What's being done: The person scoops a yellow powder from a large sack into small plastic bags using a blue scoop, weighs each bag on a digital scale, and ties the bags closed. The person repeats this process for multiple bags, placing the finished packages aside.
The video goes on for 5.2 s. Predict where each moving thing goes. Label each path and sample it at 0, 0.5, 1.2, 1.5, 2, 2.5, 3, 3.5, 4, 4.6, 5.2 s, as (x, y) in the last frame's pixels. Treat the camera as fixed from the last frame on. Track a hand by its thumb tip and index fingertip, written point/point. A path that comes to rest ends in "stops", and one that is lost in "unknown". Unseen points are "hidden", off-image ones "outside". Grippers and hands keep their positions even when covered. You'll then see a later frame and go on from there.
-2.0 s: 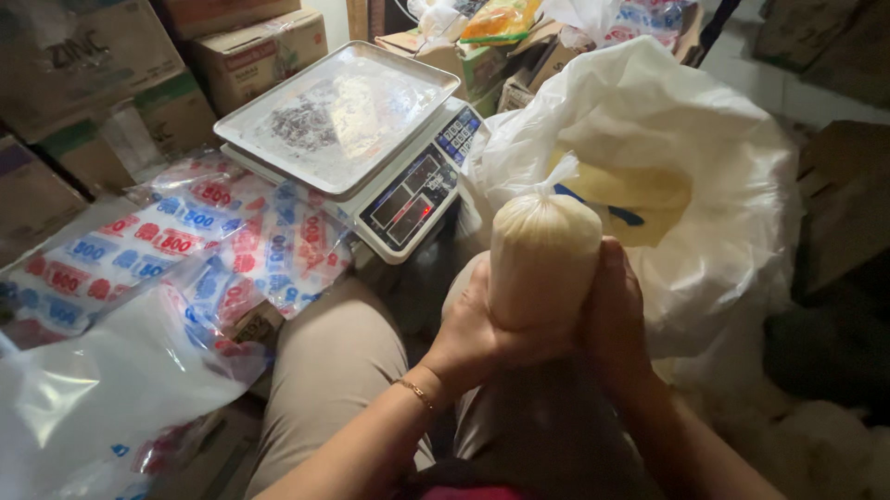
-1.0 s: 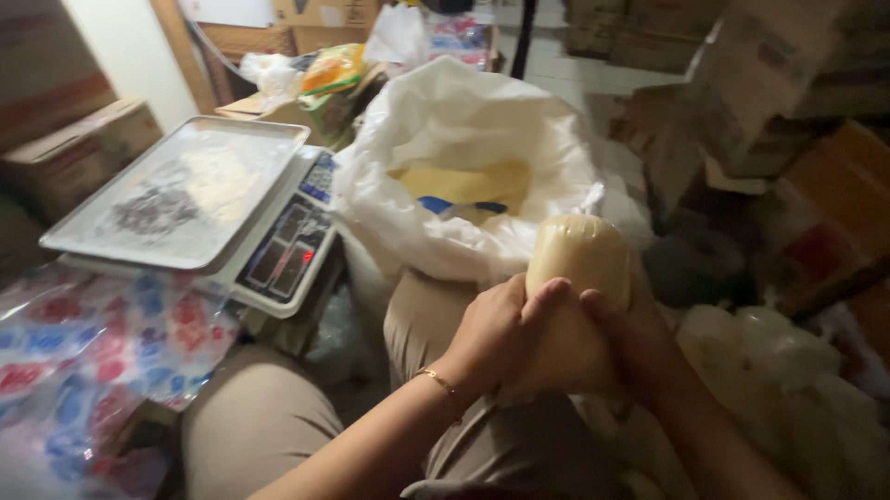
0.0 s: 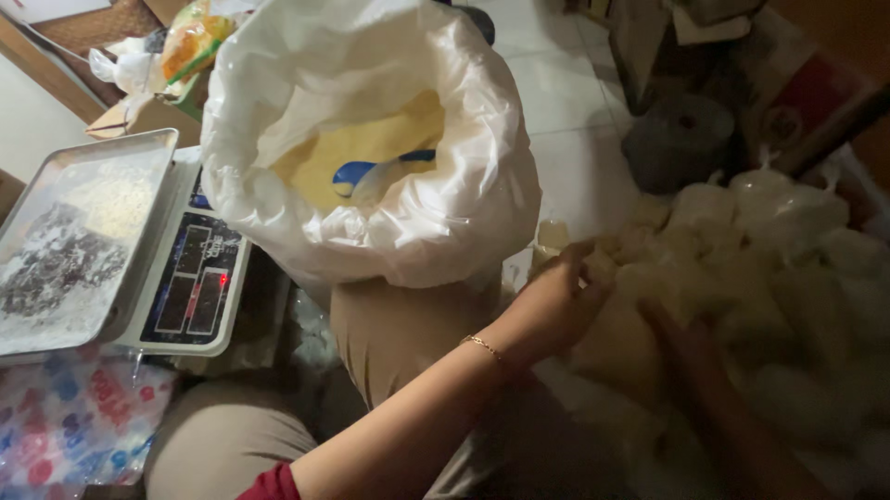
tied plastic bag of yellow powder: (637, 326) (715, 329) (735, 349) (735, 349) (735, 349) (735, 349) hidden hidden hidden hidden hidden
left hand: (607, 285)/(590, 250) (603, 292)/(584, 265) (597, 287)/(578, 266) (595, 289)/(576, 264) (587, 281)/(572, 253) (513, 264)/(533, 244) (419, 243)/(448, 229) (341, 228)/(352, 211) (306, 246)/(298, 214) (253, 285)/(239, 252) (52, 475)/(52, 446)
right hand: (650, 301)/(637, 290) (736, 299)/(733, 290) (725, 327)/(735, 318) (641, 405)/(647, 398) (581, 422)/(584, 410) (540, 262)/(546, 243) (487, 219)/(490, 173) (393, 232)/(385, 192) (365, 275)/(342, 231) (331, 308)/(325, 290) (183, 375)/(157, 351)

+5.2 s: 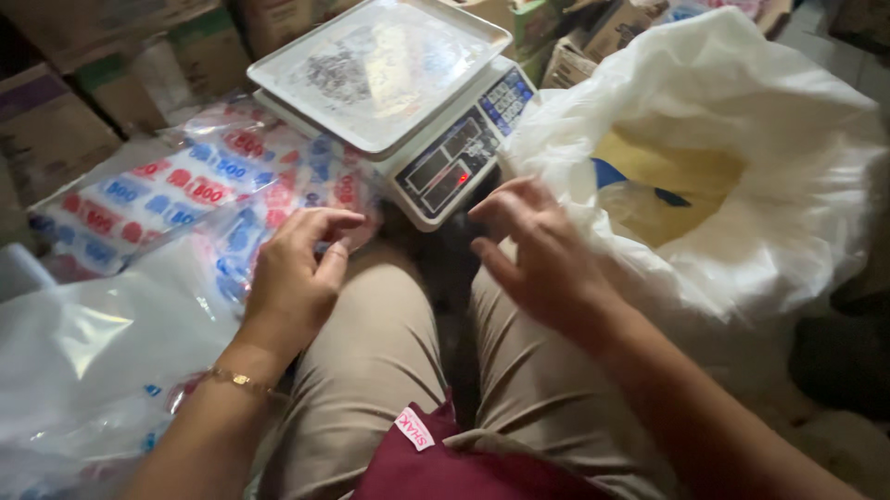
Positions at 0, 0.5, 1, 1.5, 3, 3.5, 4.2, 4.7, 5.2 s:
red and blue printed pack of plastic bags: (188, 197) (188, 197) (196, 197) (218, 212) (205, 205) (180, 198) (177, 196) (204, 208) (204, 208)
small clear plastic bag: hidden hidden hidden hidden hidden hidden (324, 175) (402, 161) (461, 211)
left hand: (344, 240)/(355, 219) (194, 211)/(196, 195) (207, 188)/(205, 187) (241, 204)/(227, 202) (272, 220)/(241, 214) (259, 220)/(225, 201) (272, 214)/(257, 205) (403, 222)/(382, 143) (443, 185)/(441, 198)
right hand: (480, 245)/(480, 213) (381, 265)/(395, 256) (359, 247)/(369, 240) (328, 235)/(324, 217) (311, 187)/(298, 179) (291, 199)/(294, 197) (358, 151)/(362, 149) (434, 150)/(439, 146) (502, 173)/(491, 178)

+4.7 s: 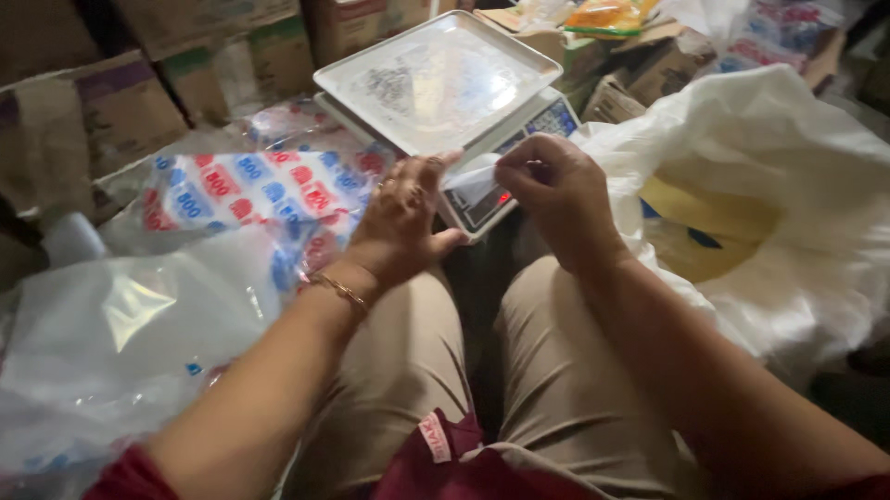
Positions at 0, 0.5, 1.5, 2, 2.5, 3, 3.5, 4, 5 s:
small clear plastic bag: (470, 178) (516, 231) (479, 221) (487, 263) (504, 268) (576, 265) (559, 268) (557, 278) (521, 288)
small clear plastic bag: hidden hidden (268, 120) (286, 122) stops
clear plastic scoop cup: hidden (673, 242) (673, 242) (673, 242) (673, 242) (673, 242) (673, 242) (676, 239) (671, 213)
left hand: (459, 235)/(454, 159) (503, 204)/(498, 216) (296, 121)/(259, 112) (468, 197)/(470, 185) (503, 199)/(506, 205) (576, 211)/(560, 220) (570, 217)/(546, 218) (565, 237)/(580, 232) (531, 228)/(537, 227)
right hand: (502, 171)/(507, 167) (563, 200)/(546, 203) (498, 203)/(488, 210) (505, 254)/(496, 262) (527, 215)/(531, 207) (607, 217)/(616, 198) (613, 247)/(572, 227) (678, 225)/(691, 217) (650, 242)/(709, 203)

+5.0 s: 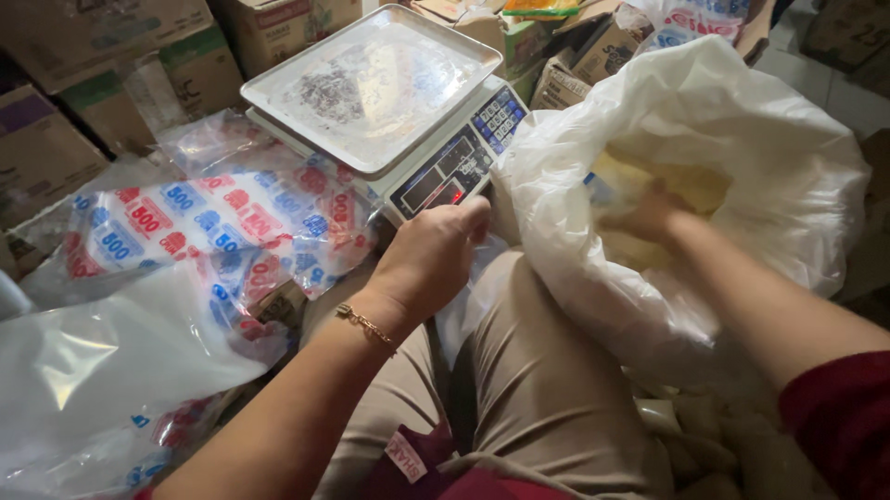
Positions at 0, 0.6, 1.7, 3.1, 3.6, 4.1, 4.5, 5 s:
small clear plastic bag: (466, 299) (468, 304) (451, 294) (627, 96) (641, 182) (623, 211) (626, 221) (625, 219)
clear plastic scoop cup: (619, 194) (631, 213) (607, 216) (653, 187) (734, 163) (743, 173) (745, 190) (746, 180)
left hand: (468, 235)/(475, 233) (465, 268)/(475, 254) (453, 258)/(455, 263) (642, 4)/(644, 19) (677, 111)/(675, 119) (635, 175)/(644, 175) (633, 195)/(636, 190) (636, 195)/(639, 177)
right hand: (600, 226)/(653, 180) (637, 194)/(642, 170) (611, 190)/(604, 199) (663, 214)/(662, 188) (773, 197)/(768, 171) (813, 213)/(825, 173) (794, 220)/(814, 169) (793, 198)/(806, 144)

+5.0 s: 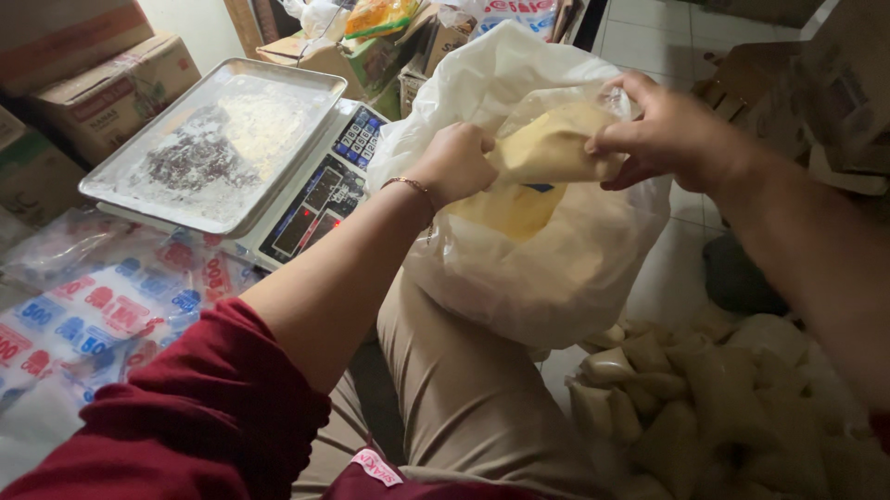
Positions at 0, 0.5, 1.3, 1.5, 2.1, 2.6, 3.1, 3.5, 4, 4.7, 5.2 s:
small clear plastic bag: (487, 201) (484, 198) (482, 197) (480, 193) (490, 175) (502, 182) (535, 131) (550, 185) (563, 201) (566, 171) (527, 154)
clear plastic scoop cup: (563, 139) (559, 130) (557, 128) (559, 121) (539, 160) hidden hidden hidden hidden hidden hidden
left hand: (487, 177)/(487, 160) (485, 170)/(484, 156) (474, 169)/(484, 155) (468, 167)/(479, 146) (472, 151)/(482, 139) (478, 112)/(481, 120) (516, 145)/(520, 107) (557, 132)/(571, 139) (554, 145)/(570, 154) (578, 211)/(587, 177) (532, 212)/(534, 146)
right hand: (592, 147)/(598, 94) (592, 135)/(592, 84) (592, 130)/(598, 78) (600, 122)/(605, 82) (538, 191)/(545, 115) (527, 138)/(522, 148) (572, 45)/(564, 72) (557, 68)/(552, 88) (553, 102)/(546, 119) (615, 55)/(603, 85) (541, 74)/(547, 92)

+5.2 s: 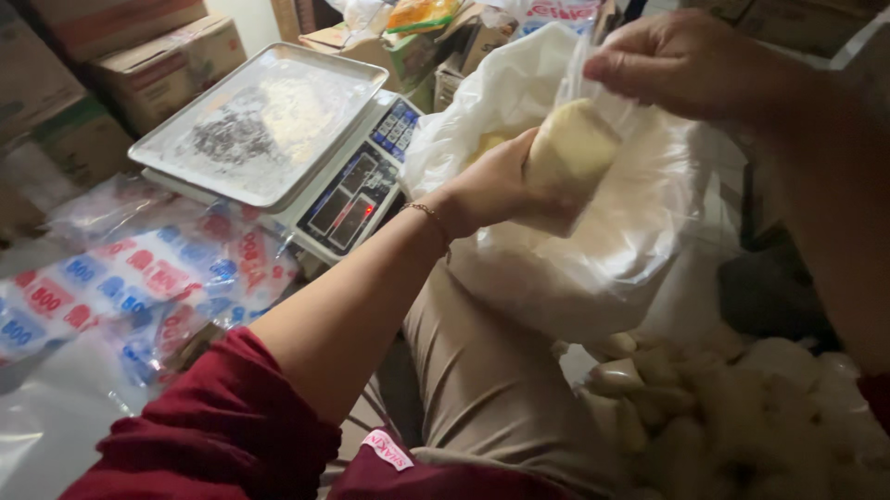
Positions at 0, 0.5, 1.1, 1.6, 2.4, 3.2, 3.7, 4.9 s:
small clear plastic bag: (570, 153) (404, 101) (258, 125) (224, 125) (259, 145) stops
blue plastic scoop: (508, 175) (508, 175) hidden hidden hidden (514, 176) (511, 179) (410, 69)
left hand: (574, 207)/(579, 145) (357, 141)/(378, 141) (267, 154)/(224, 121) (215, 160)/(202, 141) unknown

